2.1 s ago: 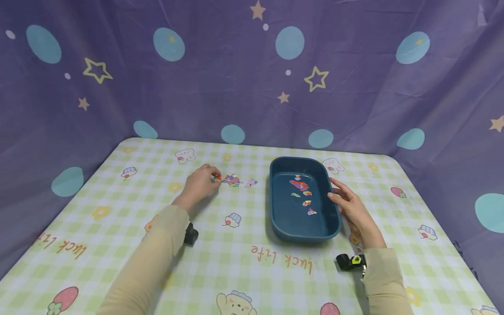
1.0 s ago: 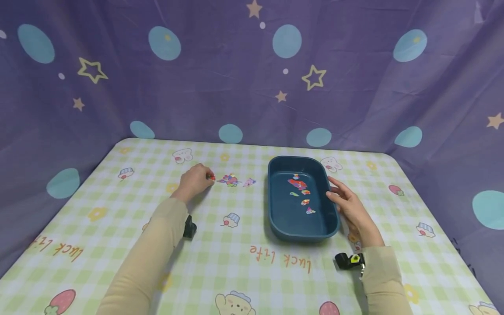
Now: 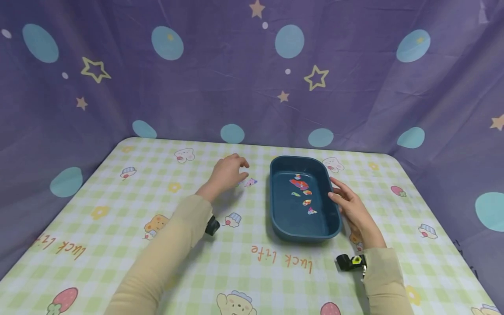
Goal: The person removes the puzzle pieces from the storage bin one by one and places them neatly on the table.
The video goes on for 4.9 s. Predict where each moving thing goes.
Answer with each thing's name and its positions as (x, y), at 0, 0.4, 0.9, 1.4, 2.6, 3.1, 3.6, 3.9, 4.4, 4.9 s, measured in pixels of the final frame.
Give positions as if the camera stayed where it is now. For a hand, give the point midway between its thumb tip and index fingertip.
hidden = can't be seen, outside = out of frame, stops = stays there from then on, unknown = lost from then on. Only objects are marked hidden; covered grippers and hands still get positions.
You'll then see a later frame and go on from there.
thin green puzzle piece: (296, 194) (296, 194) (296, 194) (296, 194) (294, 202) (296, 200) (299, 197) (299, 195) (299, 187) (277, 173)
left hand: (242, 170) (266, 173) (289, 182) (292, 191) (286, 202) (287, 200) (291, 196) (293, 194) (292, 186) (270, 173)

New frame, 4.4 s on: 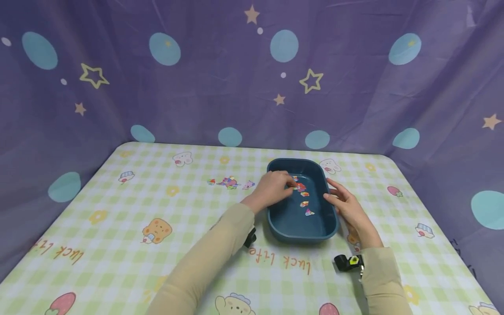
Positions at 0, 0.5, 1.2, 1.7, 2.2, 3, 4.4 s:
thin green puzzle piece: (296, 188) (273, 175) (231, 171) (203, 174) (201, 177) stops
left hand: (289, 187) (267, 175) (225, 172) (200, 173) (194, 177) (195, 175) (284, 182)

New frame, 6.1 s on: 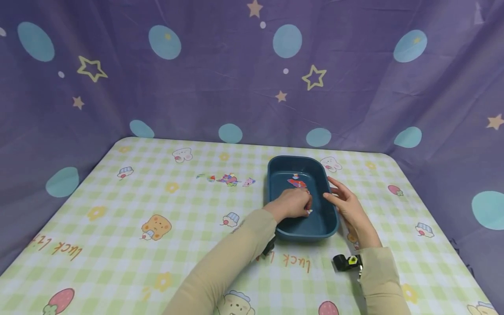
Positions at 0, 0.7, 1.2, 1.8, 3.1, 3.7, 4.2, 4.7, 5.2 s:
small purple puzzle piece: (310, 211) (309, 209) (298, 197) (279, 183) (246, 190) (245, 193) stops
left hand: (301, 214) (303, 210) (294, 198) (275, 183) (243, 193) (241, 194) (249, 181) (278, 178) (298, 195)

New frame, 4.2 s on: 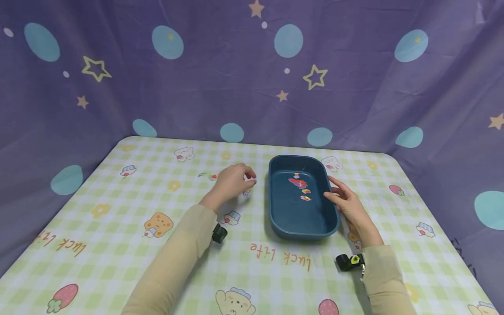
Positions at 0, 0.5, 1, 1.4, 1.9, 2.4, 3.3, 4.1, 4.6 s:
small yellow, red and white puzzle piece: (306, 199) (306, 199) (306, 199) (306, 199) (306, 200) (303, 202) (300, 192) (272, 176) (252, 178)
left hand: (250, 180) (279, 177) (298, 194) (302, 199) (298, 203) (296, 205) (293, 193) (268, 178) (246, 179)

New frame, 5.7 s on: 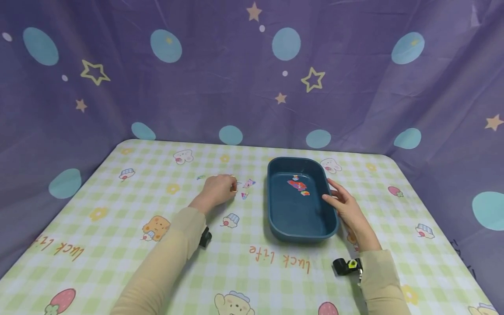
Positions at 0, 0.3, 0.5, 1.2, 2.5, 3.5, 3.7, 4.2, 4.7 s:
small orange puzzle piece: (305, 193) (305, 193) (305, 193) (305, 193) (303, 198) (300, 196) (297, 194) (282, 186) (257, 181)
left hand: (229, 191) (232, 188) (242, 181) (289, 183) (297, 201) (292, 197) (290, 194) (275, 187) (251, 183)

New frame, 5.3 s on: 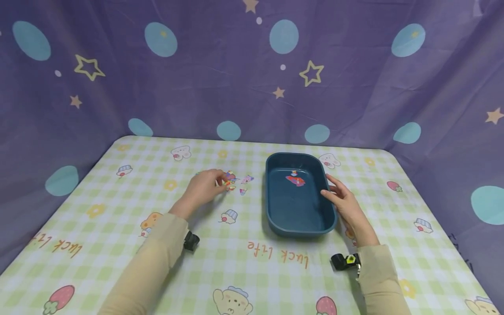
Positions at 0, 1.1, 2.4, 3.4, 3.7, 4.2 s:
small orange puzzle piece: (228, 183) (218, 188) stops
left hand: (222, 185) (211, 188) (280, 169) (295, 187) (293, 189) (291, 190)

